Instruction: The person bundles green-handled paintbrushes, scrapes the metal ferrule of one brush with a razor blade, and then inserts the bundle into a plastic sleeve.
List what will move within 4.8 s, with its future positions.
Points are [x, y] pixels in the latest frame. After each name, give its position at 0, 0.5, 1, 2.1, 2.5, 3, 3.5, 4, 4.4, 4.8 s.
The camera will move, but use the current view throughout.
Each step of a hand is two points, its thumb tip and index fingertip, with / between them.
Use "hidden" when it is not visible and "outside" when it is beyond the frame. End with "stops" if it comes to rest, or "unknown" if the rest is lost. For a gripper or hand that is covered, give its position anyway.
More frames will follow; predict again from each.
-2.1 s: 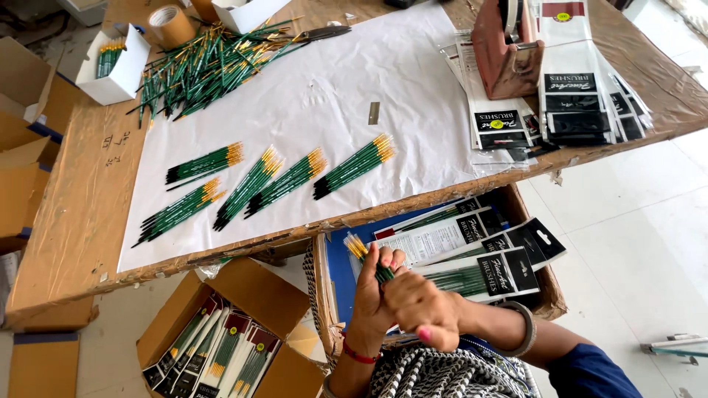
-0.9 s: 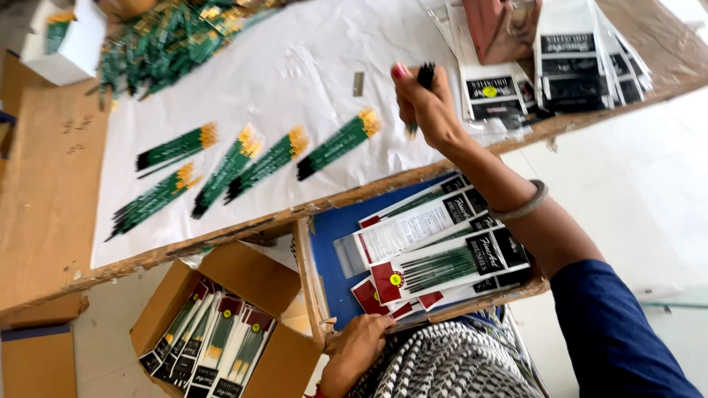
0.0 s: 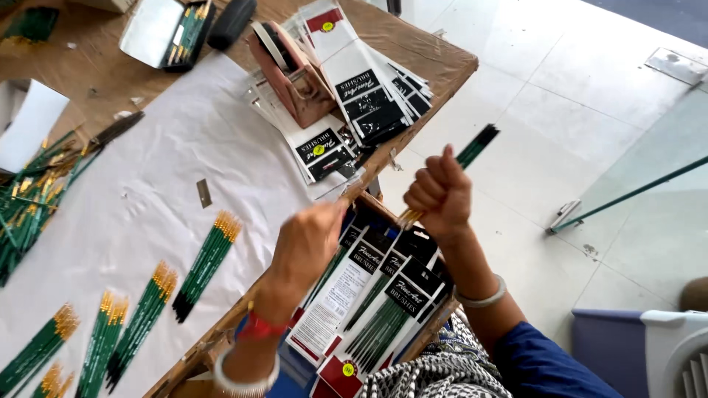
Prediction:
bundle of green paintbrushes: [451, 174] [495, 183] [457, 196] [338, 346] [339, 362] [327, 388] [279, 395] hidden hidden hidden
printed plastic brush sleeve: hidden hidden hidden [259, 373] outside outside outside outside outside outside
printed plastic brush sleeve: hidden hidden hidden hidden hidden hidden hidden hidden [258, 382] outside
left hand: [341, 211]/[342, 204] [351, 146]/[340, 143] [371, 141]/[362, 132] [301, 357]/[293, 357] outside outside outside/[297, 393] outside outside outside
right hand: [449, 146]/[447, 185] [498, 159]/[498, 202] [445, 185]/[455, 218] [334, 335]/[304, 321] outside/[312, 395] [296, 391]/[283, 389] outside [310, 396]/[302, 368] [352, 335]/[340, 323] outside/[265, 369]

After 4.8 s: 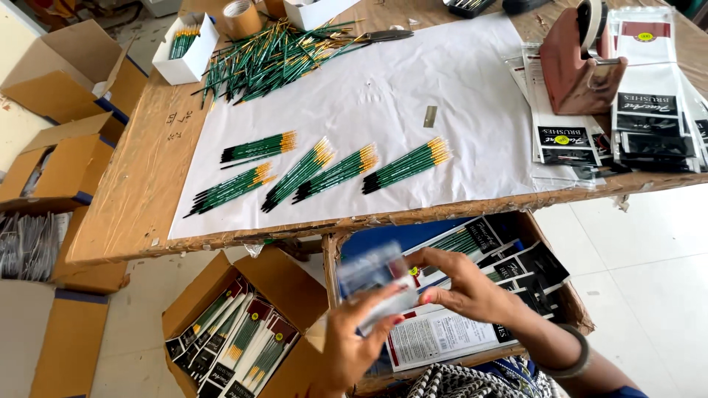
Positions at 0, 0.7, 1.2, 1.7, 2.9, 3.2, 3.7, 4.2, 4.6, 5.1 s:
bundle of green paintbrushes: [405, 166] [405, 166] [383, 168] [443, 116] [390, 245] hidden hidden hidden hidden hidden
printed plastic brush sleeve: [378, 285] [374, 307] [396, 292] [380, 291] [391, 248] [413, 270] [428, 295] [432, 298] [439, 303] [444, 312]
printed plastic brush sleeve: hidden hidden hidden hidden [347, 229] [381, 240] [362, 279] [404, 241] [406, 242] [408, 257]
left hand: [392, 311]/[390, 281] [393, 317]/[372, 293] [402, 328]/[395, 322] [380, 318]/[374, 313] [381, 267]/[377, 263] [403, 277]/[397, 273] [364, 274]/[361, 244] [410, 267]/[413, 263] [413, 261]/[421, 250] [438, 282]/[444, 262]
right hand: [416, 299]/[403, 265] [379, 297]/[395, 299] [391, 177]/[380, 150] [420, 136]/[431, 137] [424, 268]/[430, 205] [418, 303]/[421, 269] [442, 319]/[434, 316] [441, 328]/[433, 320] [475, 276]/[472, 255] [438, 269]/[432, 251]

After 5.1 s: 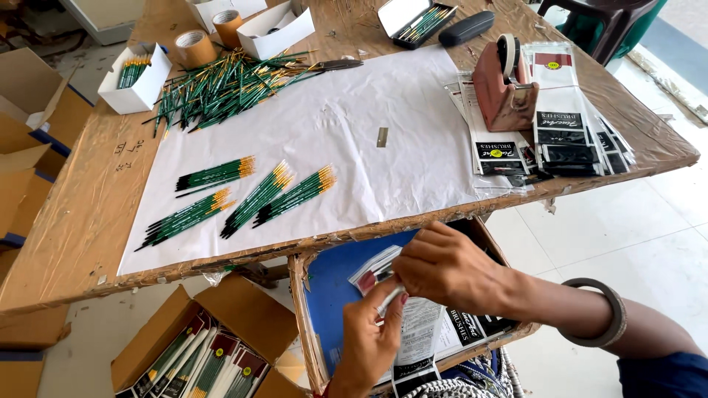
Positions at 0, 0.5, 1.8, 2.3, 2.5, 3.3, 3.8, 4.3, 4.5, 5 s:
bundle of green paintbrushes: [294, 196] [294, 196] [294, 196] [294, 196] [294, 196] [298, 211] [377, 172] [409, 267] [381, 227] hidden
printed plastic brush sleeve: [412, 326] [413, 325] [398, 324] [371, 324] [382, 327] [425, 337] stops
printed plastic brush sleeve: [374, 271] [378, 273] [366, 277] [369, 286] [368, 296] [336, 318] [333, 300] [348, 266] [367, 280] [373, 272]
left hand: [404, 294]/[408, 274] [384, 290]/[386, 267] [380, 315]/[375, 308] [378, 321]/[361, 290] [386, 321]/[381, 300] [358, 353]/[354, 346] [340, 335]/[332, 332] [374, 295]/[376, 282] [378, 291]/[374, 280] [373, 281]/[360, 279]
right hand: [403, 282]/[396, 263] [513, 251]/[505, 226] [428, 306]/[424, 295] [408, 311]/[398, 274] [382, 282]/[380, 286] [305, 219]/[306, 194] [345, 190]/[356, 188] [373, 277]/[387, 277] [353, 237]/[360, 245] [396, 308]/[393, 258]

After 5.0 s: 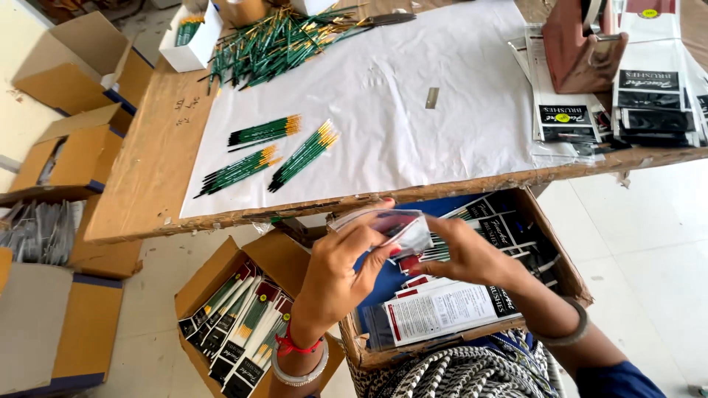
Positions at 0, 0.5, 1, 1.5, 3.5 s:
printed plastic brush sleeve: [396, 232] [424, 270] [436, 251] [479, 255] [484, 291]
left hand: [393, 241]/[379, 239] [423, 263]/[410, 234] [424, 240]/[436, 233] [451, 270]/[460, 252] [433, 289]/[443, 283]
right hand: [419, 270]/[420, 220] [439, 298]/[434, 292] [466, 247]/[468, 231] [523, 238]/[511, 230] [526, 271]/[520, 277]

